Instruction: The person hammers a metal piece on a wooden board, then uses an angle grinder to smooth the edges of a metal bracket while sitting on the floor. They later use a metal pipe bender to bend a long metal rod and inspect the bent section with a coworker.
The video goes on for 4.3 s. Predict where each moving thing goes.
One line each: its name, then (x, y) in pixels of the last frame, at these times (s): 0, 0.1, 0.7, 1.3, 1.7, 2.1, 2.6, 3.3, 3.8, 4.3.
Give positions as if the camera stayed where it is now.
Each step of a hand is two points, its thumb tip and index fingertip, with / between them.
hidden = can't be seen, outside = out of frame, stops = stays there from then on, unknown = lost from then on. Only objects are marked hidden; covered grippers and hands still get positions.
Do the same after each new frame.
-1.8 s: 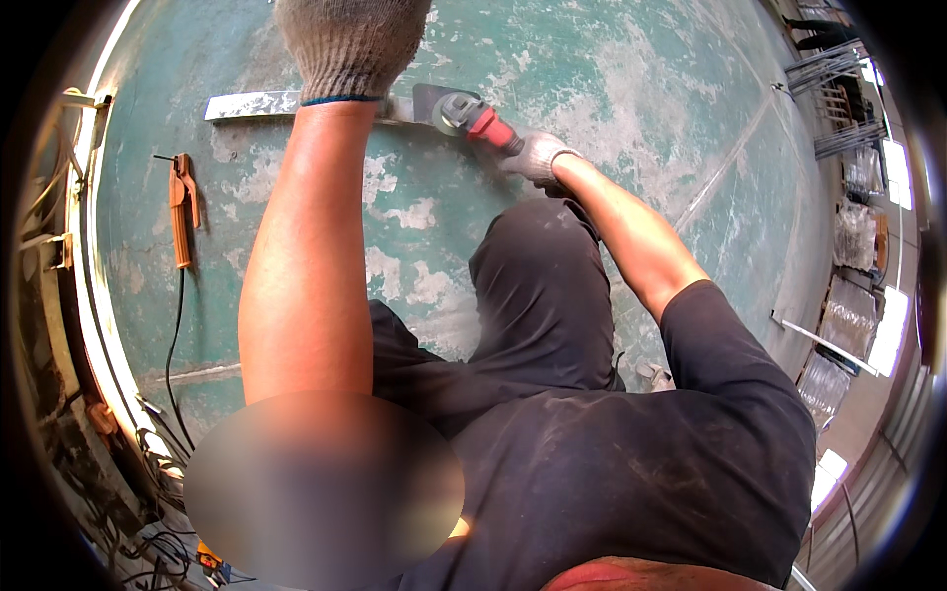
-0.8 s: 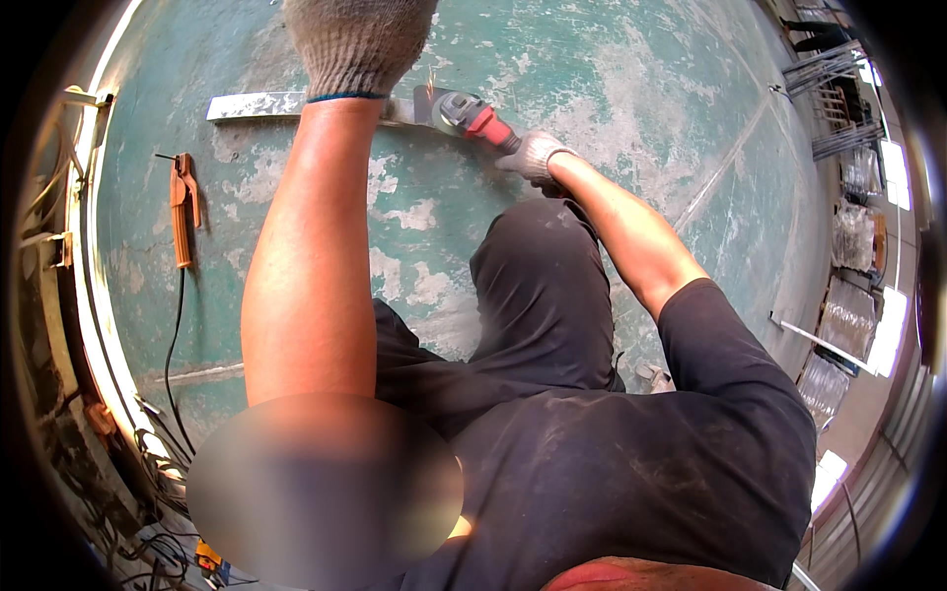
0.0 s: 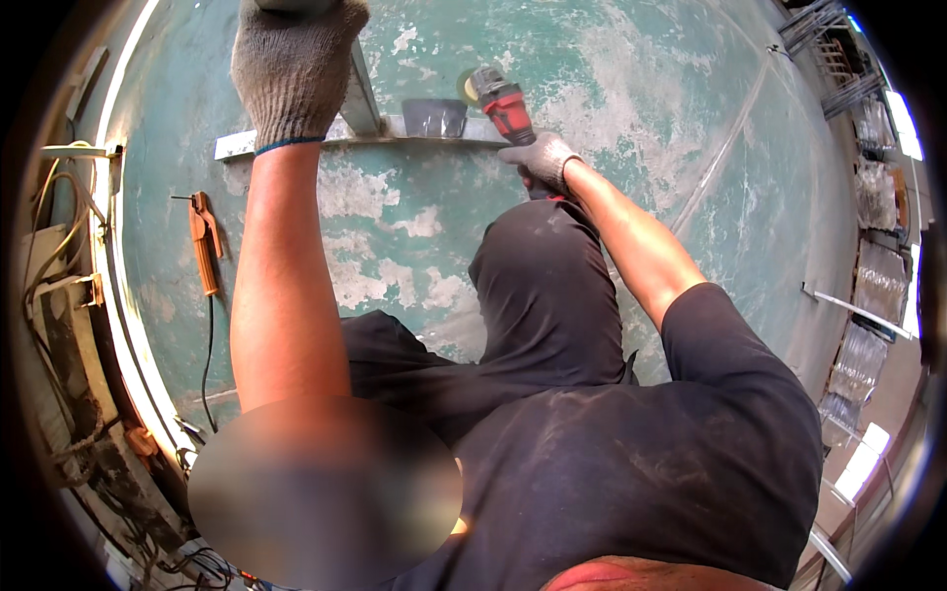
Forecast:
red and black cordless angle grinder: (515, 126) (508, 133) (507, 136) (506, 132) (508, 128) (486, 143) (430, 160) (385, 221) (392, 218) (427, 187)
dark flat metal plate: (435, 118) (435, 118) (435, 118) (435, 118) (435, 118) (435, 118) (435, 118) (421, 123) (452, 126) (516, 107)
left hand: (346, 3)/(311, 5) (350, 6)/(320, 11) (343, 7)/(306, 12) (350, 4)/(308, 13) outside/(309, 7) (435, 159)/(397, 139) (458, 187)/(443, 172) (402, 245)/(389, 235) (395, 242)/(390, 230) (426, 208)/(426, 196)
right hand: (499, 158)/(516, 161) (502, 169)/(518, 172) (508, 172)/(528, 168) (510, 167)/(523, 158) (502, 166)/(514, 158) (469, 176)/(473, 170) (442, 168)/(425, 188) (458, 107)/(459, 103) (473, 115)/(476, 114) (537, 129)/(537, 127)

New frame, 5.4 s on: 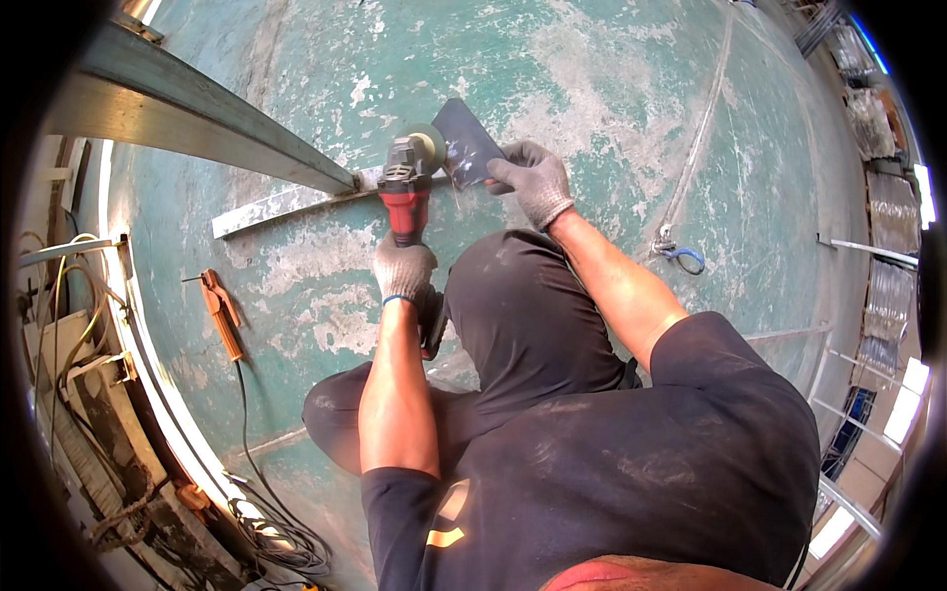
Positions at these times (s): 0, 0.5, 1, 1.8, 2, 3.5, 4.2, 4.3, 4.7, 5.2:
dark flat metal plate: (468, 143) (469, 141) (467, 143) (468, 146) (467, 144) (663, 225) hidden hidden hidden hidden
right hand: (491, 162)/(494, 159) (492, 160)/(495, 158) (489, 165)/(493, 164) (491, 163)/(493, 162) (491, 161)/(494, 161) (718, 259)/(705, 249) unknown

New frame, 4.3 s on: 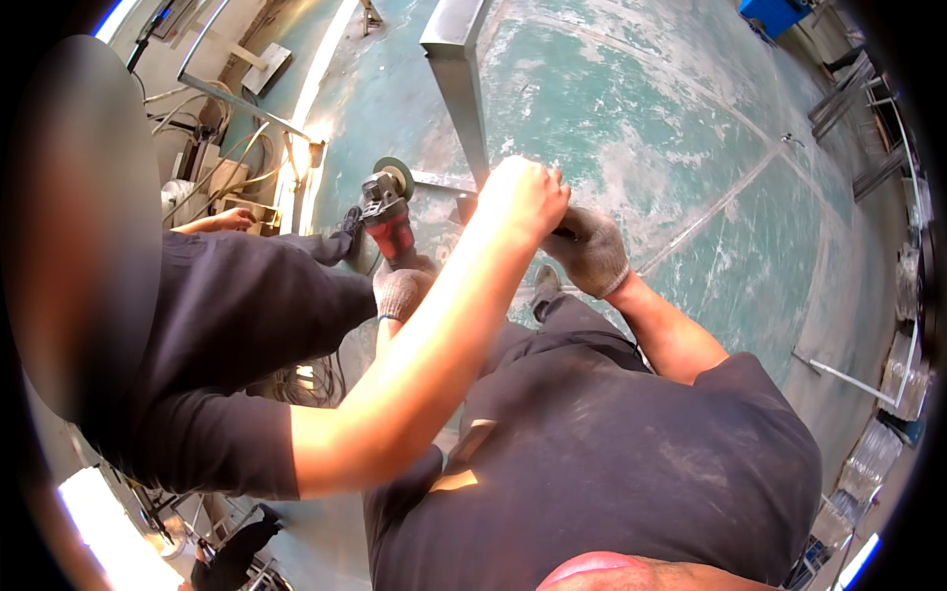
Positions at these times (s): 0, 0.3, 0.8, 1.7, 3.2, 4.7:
red and black cordless angle grinder: (397, 245) (390, 255) (392, 254) (387, 254) (396, 204) (436, 222)
dark flat metal plate: (468, 210) (475, 199) (464, 184) (458, 158) hidden hidden
left hand: (539, 209)/(536, 203) (547, 219)/(543, 214) (530, 198)/(525, 193) (505, 186)/(501, 193) (347, 129)/(340, 118) (447, 233)/(444, 238)
right hand: (544, 236)/(542, 226) (553, 226)/(546, 223) (539, 216)/(535, 214) (516, 209)/(511, 194) (444, 272)/(450, 235) (432, 264)/(427, 255)

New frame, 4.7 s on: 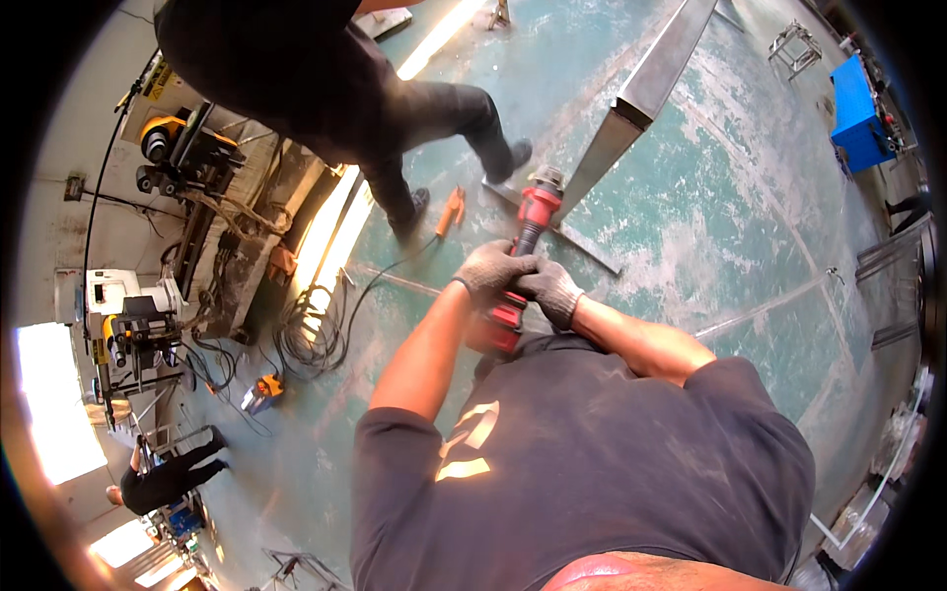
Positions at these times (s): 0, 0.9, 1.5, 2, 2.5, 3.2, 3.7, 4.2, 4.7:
red and black cordless angle grinder: (527, 245) (399, 220) (372, 232) (361, 185) (359, 136) (372, 124) (365, 148) (358, 147) (365, 122)
left hand: (537, 261)/(527, 263) (404, 247)/(401, 237) (376, 251)/(376, 248) (364, 198)/(363, 197) (355, 149)/(357, 151) (375, 130)/(373, 132) (368, 154)/(367, 156) (360, 153)/(361, 155) (362, 128)/(364, 131)
right hand: (509, 283)/(505, 271) (442, 209)/(455, 209) (463, 138)/(475, 143) (474, 89)/(483, 94) (446, 60)/(456, 66) (455, 68)/(461, 73) (441, 68)/(448, 73) (438, 69)/(448, 75) (446, 67)/(454, 74)

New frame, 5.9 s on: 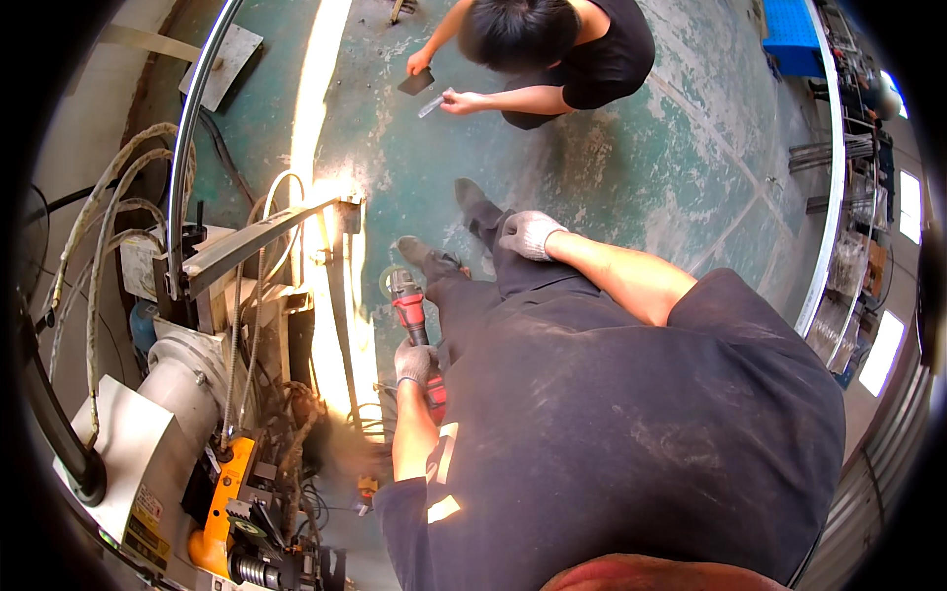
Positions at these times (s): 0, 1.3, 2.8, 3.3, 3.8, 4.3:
red and black cordless angle grinder: (416, 331) (419, 320) (419, 319) (415, 312) stops
left hand: (431, 353)/(426, 347) (440, 333)/(424, 337) (436, 337)/(423, 335) (433, 327)/(419, 330) (427, 335)/(420, 336) (432, 324)/(424, 332)
right hand: (503, 242)/(509, 236) (508, 235)/(510, 231) (510, 238)/(511, 235) (443, 198)/(438, 145) (525, 228)/(522, 218) (537, 230)/(538, 221)

